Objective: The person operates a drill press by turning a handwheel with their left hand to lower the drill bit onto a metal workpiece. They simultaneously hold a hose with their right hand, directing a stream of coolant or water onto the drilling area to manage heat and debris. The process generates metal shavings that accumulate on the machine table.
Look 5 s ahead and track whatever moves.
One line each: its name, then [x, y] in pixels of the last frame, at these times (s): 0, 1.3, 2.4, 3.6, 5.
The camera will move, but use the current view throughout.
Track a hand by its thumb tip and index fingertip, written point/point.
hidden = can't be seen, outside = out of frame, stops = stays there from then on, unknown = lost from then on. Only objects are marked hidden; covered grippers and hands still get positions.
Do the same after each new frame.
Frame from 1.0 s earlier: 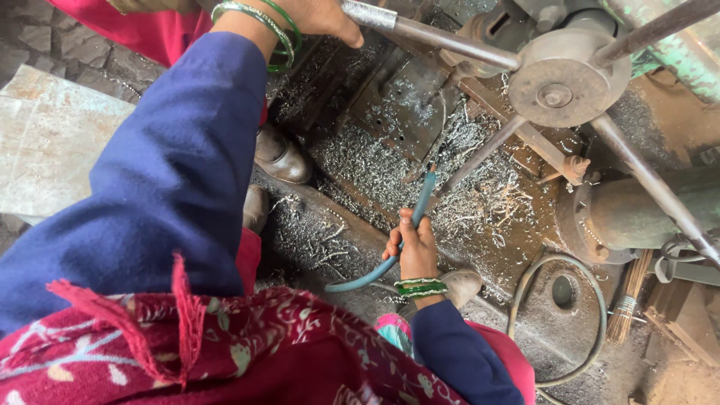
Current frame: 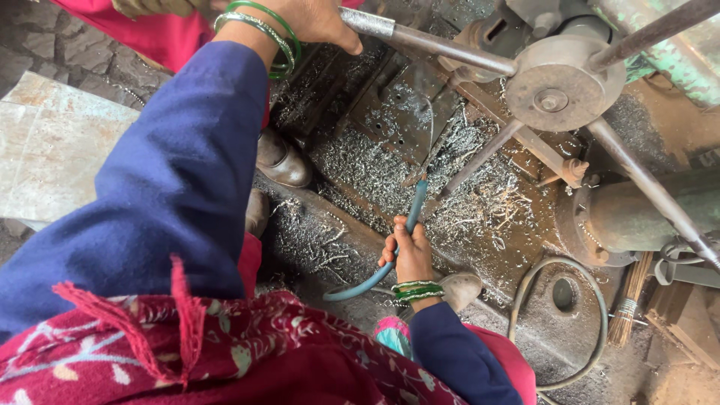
left hand: [356, 46]/[339, 18] [356, 52]/[330, 21] [357, 58]/[330, 19] [355, 62]/[327, 24] [346, 55]/[325, 33]

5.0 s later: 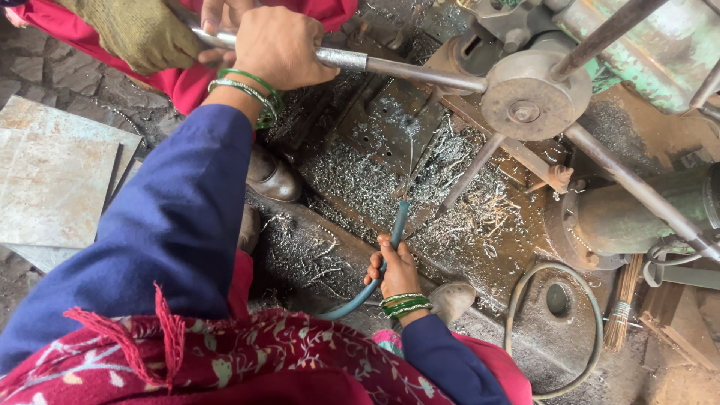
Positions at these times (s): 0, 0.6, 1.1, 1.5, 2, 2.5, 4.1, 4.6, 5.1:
left hand: [332, 69]/[312, 48] [317, 63]/[306, 53] [316, 68]/[306, 58] [314, 69]/[308, 61] [317, 75]/[307, 64] [322, 91]/[310, 62] [311, 42]/[309, 11] unknown

